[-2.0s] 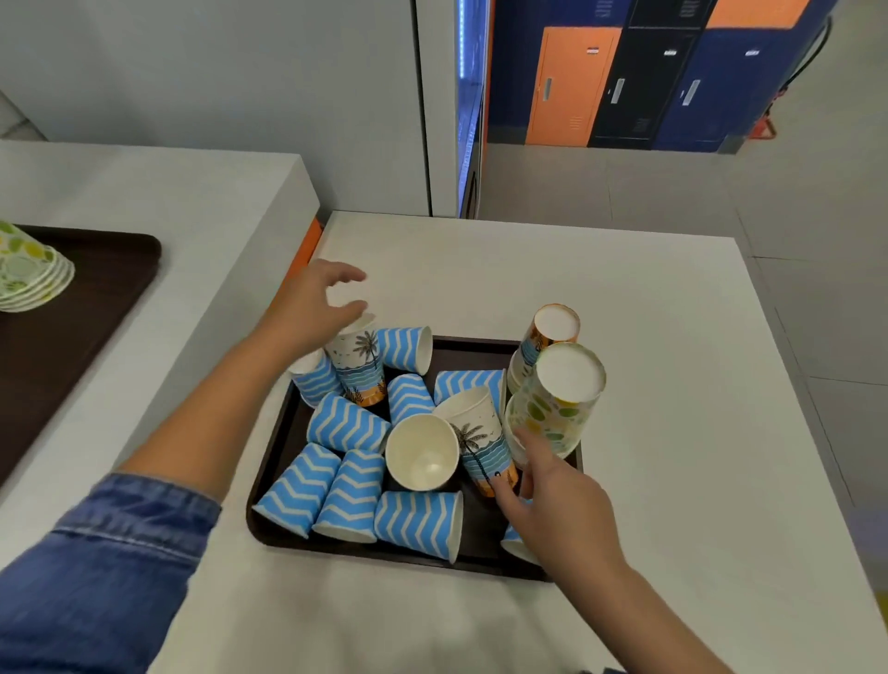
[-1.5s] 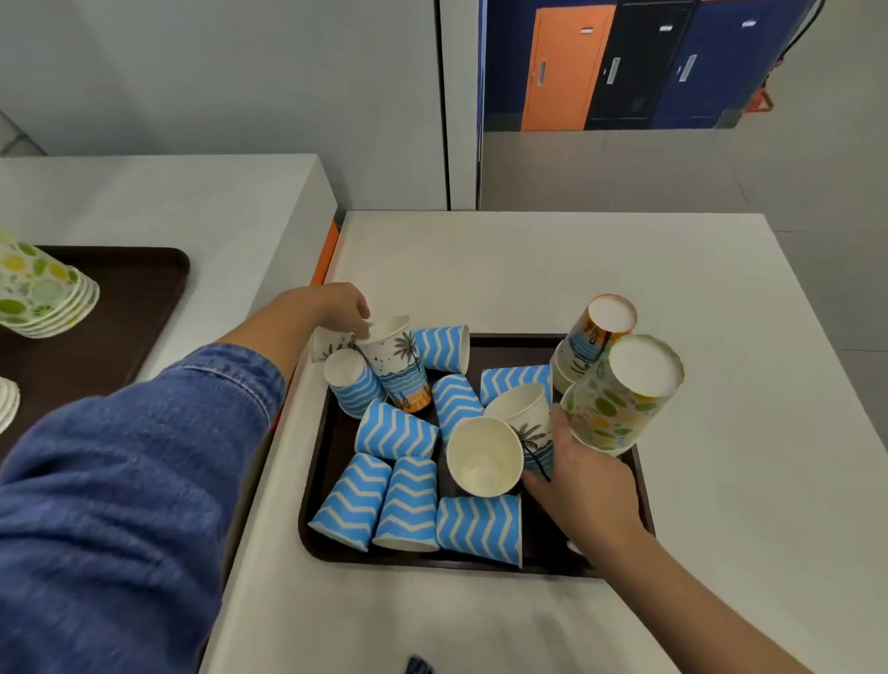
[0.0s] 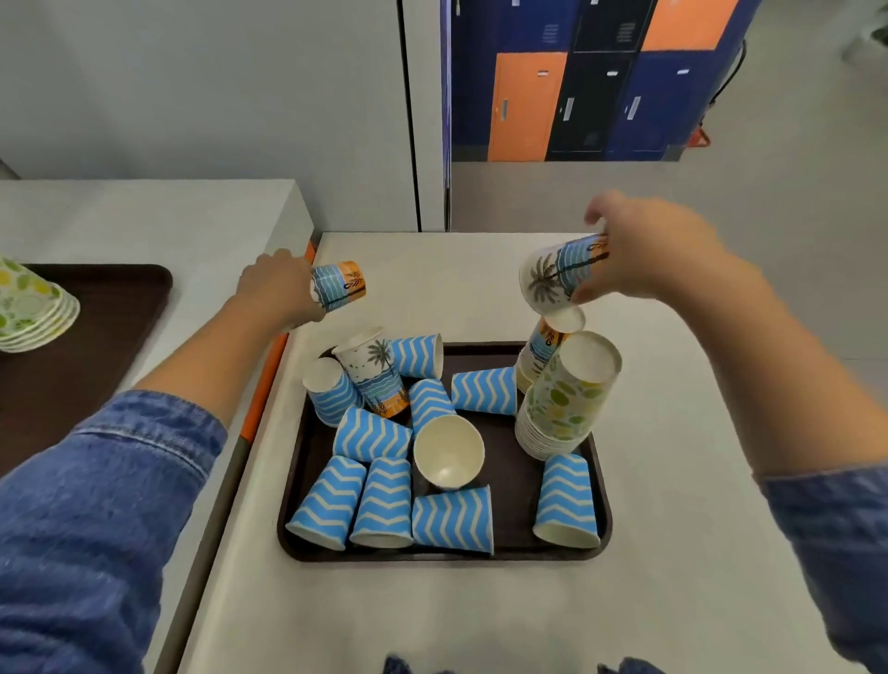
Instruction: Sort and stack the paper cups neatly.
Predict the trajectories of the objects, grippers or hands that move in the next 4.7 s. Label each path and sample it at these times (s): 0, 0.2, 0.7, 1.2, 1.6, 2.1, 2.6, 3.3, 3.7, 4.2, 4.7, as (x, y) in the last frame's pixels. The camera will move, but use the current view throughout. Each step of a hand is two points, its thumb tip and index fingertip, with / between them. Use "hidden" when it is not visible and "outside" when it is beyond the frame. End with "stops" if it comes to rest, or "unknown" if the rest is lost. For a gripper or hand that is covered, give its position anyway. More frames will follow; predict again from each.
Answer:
beach-print paper cup: (565, 271) (569, 292) (559, 329) hidden hidden hidden hidden hidden hidden hidden hidden
beach-print paper cup: (330, 286) (365, 247) (534, 243) (561, 323) (557, 326) (557, 326) (557, 326) hidden hidden hidden hidden
beach-print paper cup: (372, 372) (372, 372) (372, 372) (372, 372) (391, 388) (380, 384) (539, 246) (563, 317) stops
beach-print paper cup: (448, 452) (448, 452) (448, 452) (448, 452) (448, 452) (448, 452) (448, 452) (448, 452) (448, 452) (442, 453) (469, 320)
left hand: (319, 314)/(301, 280) (377, 276)/(342, 235) (550, 278)/(511, 217) (557, 359)/(549, 307) (400, 364)/(421, 350) (377, 369)/(390, 357) (553, 261)/(526, 210) (540, 342)/(525, 296) (474, 459)/(392, 387) (481, 484)/(424, 438) (502, 360)/(453, 302)
right hand: (572, 299)/(588, 225) (565, 306)/(561, 251) (584, 305)/(588, 249) (622, 281)/(604, 245) (550, 289)/(557, 262) (557, 301)/(549, 286) (587, 301)/(584, 291) (599, 451)/(617, 432) (560, 472)/(594, 474) (543, 479)/(584, 484) (546, 485)/(575, 485)

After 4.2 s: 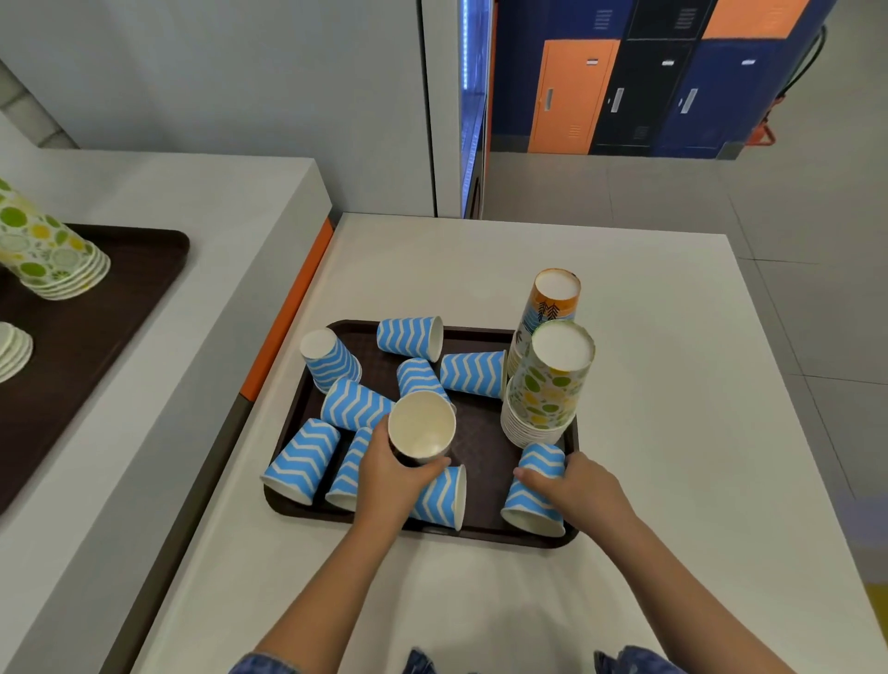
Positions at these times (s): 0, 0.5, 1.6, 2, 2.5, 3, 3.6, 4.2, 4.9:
beach-print paper cup: (420, 429) (443, 299) (547, 308) stops
blue zigzag paper cup: (536, 489) (537, 489) (518, 493) (434, 419) (306, 323) (322, 360) hidden hidden hidden
blue zigzag paper cup: (301, 460) (301, 460) (301, 460) (301, 460) (277, 445) (189, 286) (287, 352) hidden hidden
blue zigzag paper cup: (355, 406) (355, 406) (355, 406) (355, 406) (355, 406) (351, 404) (352, 372) (304, 359) (323, 353)
blue zigzag paper cup: (350, 472) (350, 472) (350, 472) (350, 472) (350, 472) (350, 472) (350, 472) (366, 469) (325, 422)
blue zigzag paper cup: (419, 378) (419, 378) (419, 378) (419, 378) (419, 378) (419, 378) (419, 378) (419, 378) (405, 400)
left hand: (453, 462)/(405, 412) (469, 339)/(427, 279) (410, 259)/(414, 226) (328, 403)/(297, 378) (320, 451)/(294, 414) (273, 300)/(227, 263) (337, 372)/(310, 334) (375, 443)/(338, 429) (347, 411)/(336, 402)
right hand: (516, 465)/(559, 475) (519, 471)/(551, 475) (512, 470)/(517, 488) (443, 396)/(427, 406) (291, 341)/(312, 297) (332, 383)/(366, 346) (351, 397)/(367, 346) (309, 369)/(289, 321) (379, 381)/(411, 378)

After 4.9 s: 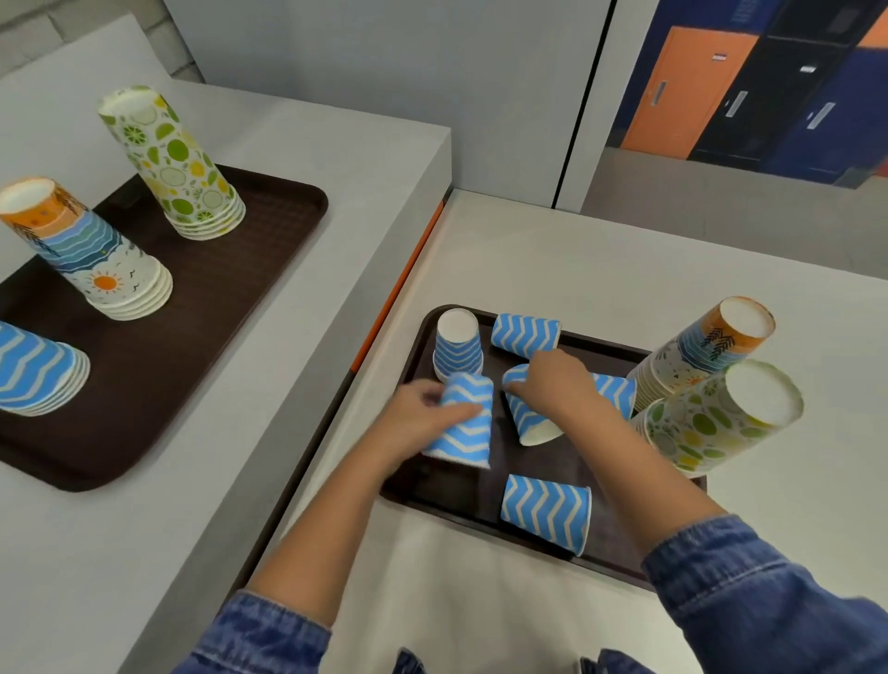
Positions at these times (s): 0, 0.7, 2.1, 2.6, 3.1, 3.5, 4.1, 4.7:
blue zigzag paper cup: (462, 420) (456, 348) hidden hidden hidden hidden hidden hidden
blue zigzag paper cup: (530, 407) (532, 308) (465, 357) (465, 357) hidden hidden hidden hidden
blue zigzag paper cup: (547, 511) (547, 511) (547, 509) (495, 415) (466, 341) (462, 371) hidden hidden
blue zigzag paper cup: (615, 395) (615, 395) (619, 391) (570, 403) (552, 416) (544, 326) (461, 372) (461, 373)
left hand: (480, 410)/(460, 396) (473, 363)/(448, 321) (537, 538)/(544, 466) (496, 445)/(473, 374) (480, 340)/(464, 274) (482, 387)/(434, 305) (442, 397)/(381, 323) (420, 424)/(385, 382)
right hand: (502, 380)/(535, 383) (517, 302)/(557, 260) (562, 391)/(569, 369) (565, 411)/(560, 386) (535, 414)/(555, 365) (534, 325)/(578, 274) (443, 392)/(468, 325) (514, 364)/(535, 321)

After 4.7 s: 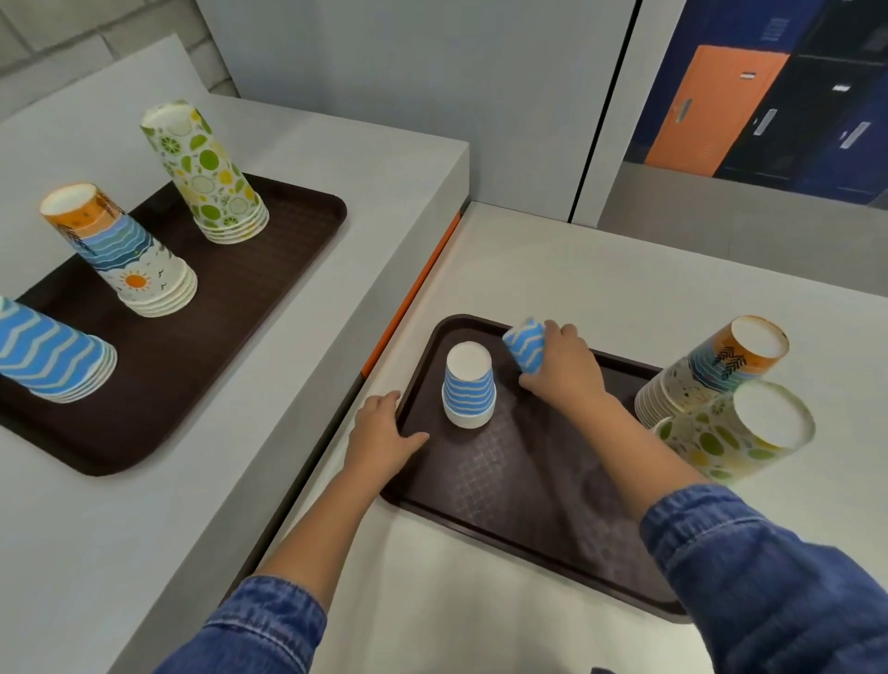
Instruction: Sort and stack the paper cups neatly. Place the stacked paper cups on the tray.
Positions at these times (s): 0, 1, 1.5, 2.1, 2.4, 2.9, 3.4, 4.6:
blue zigzag paper cup: (527, 345) (489, 400) hidden hidden hidden hidden hidden hidden
stack of blue zigzag cups: (469, 386) (469, 386) (500, 410) (535, 405) (543, 394) stops
stack of beach-print cups: (709, 371) (709, 371) (709, 371) (713, 369) (666, 362) (636, 358) stops
left hand: (426, 430)/(394, 387) (401, 435)/(390, 410) (505, 409)/(477, 344) (537, 415)/(517, 376) (552, 407)/(519, 365) (559, 414)/(521, 378) (556, 415)/(525, 372) (556, 415)/(527, 366)
right hand: (523, 375)/(545, 333) (470, 440)/(507, 352) (699, 293)/(731, 218) (693, 384)/(682, 350) (633, 391)/(620, 354) (618, 401)/(606, 355) stops

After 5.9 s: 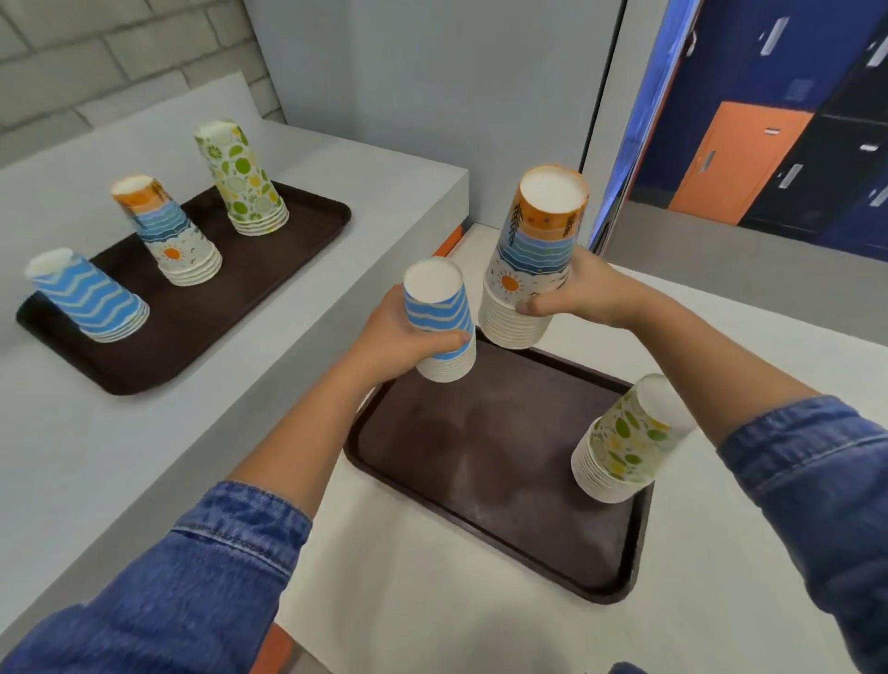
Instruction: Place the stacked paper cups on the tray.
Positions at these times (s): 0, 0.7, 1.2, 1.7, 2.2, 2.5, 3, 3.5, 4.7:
stack of blue zigzag cups: (440, 320) (103, 254) outside (15, 216) (85, 267) (94, 279) (96, 277) (90, 286) (90, 286)
stack of beach-print cups: (531, 257) (210, 207) (72, 82) (85, 85) (146, 177) (154, 190) (152, 189) (162, 212) (162, 212)
left hand: (473, 337)/(466, 290) (91, 270)/(81, 225) outside outside (65, 259)/(67, 242) (76, 264)/(77, 249) (84, 267)/(74, 249) (17, 232)/outside (448, 419)/(424, 393)
right hand: (518, 312)/(504, 257) (192, 271)/(166, 212) (52, 150)/(47, 99) (59, 135)/(73, 103) (130, 210)/(127, 185) (138, 220)/(128, 194) (130, 221)/(127, 196) (127, 231)/(160, 174) (629, 436)/(725, 370)

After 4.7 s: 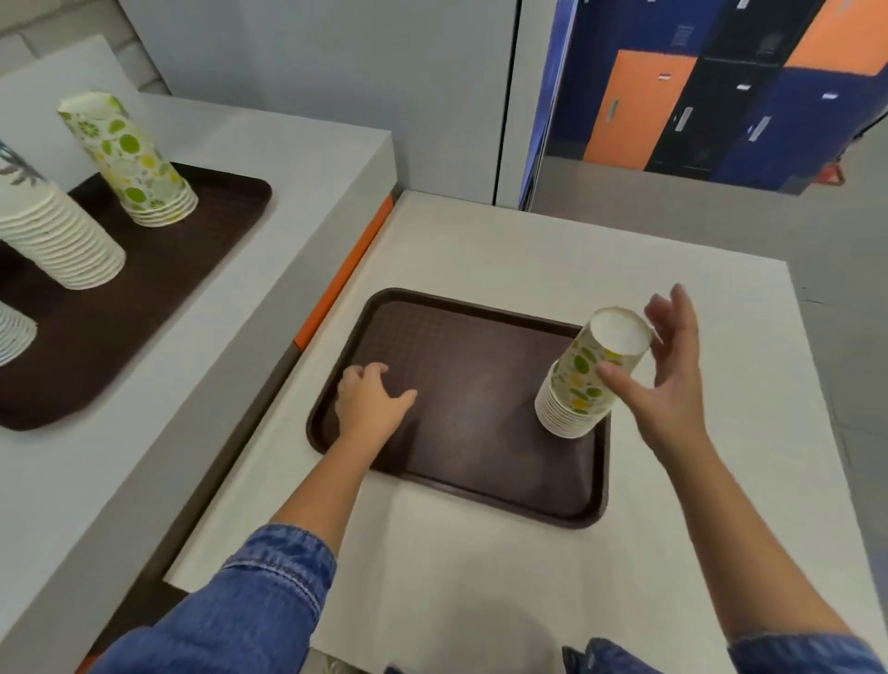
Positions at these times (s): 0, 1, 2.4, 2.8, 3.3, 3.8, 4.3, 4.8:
stack of green citrus-print cups: (591, 372) (572, 367) (505, 315) (333, 217) outside outside (61, 82) (90, 115)
left hand: (414, 388)/(384, 367) (350, 396)/(318, 391) (307, 332)/(290, 312) (124, 314)/(119, 308) outside outside outside outside
right hand: (592, 367)/(665, 293) (548, 400)/(567, 359) (491, 353)/(502, 311) (316, 270)/(327, 219) (15, 53)/(60, 6) outside (55, 118)/(57, 85) (69, 137)/(88, 109)

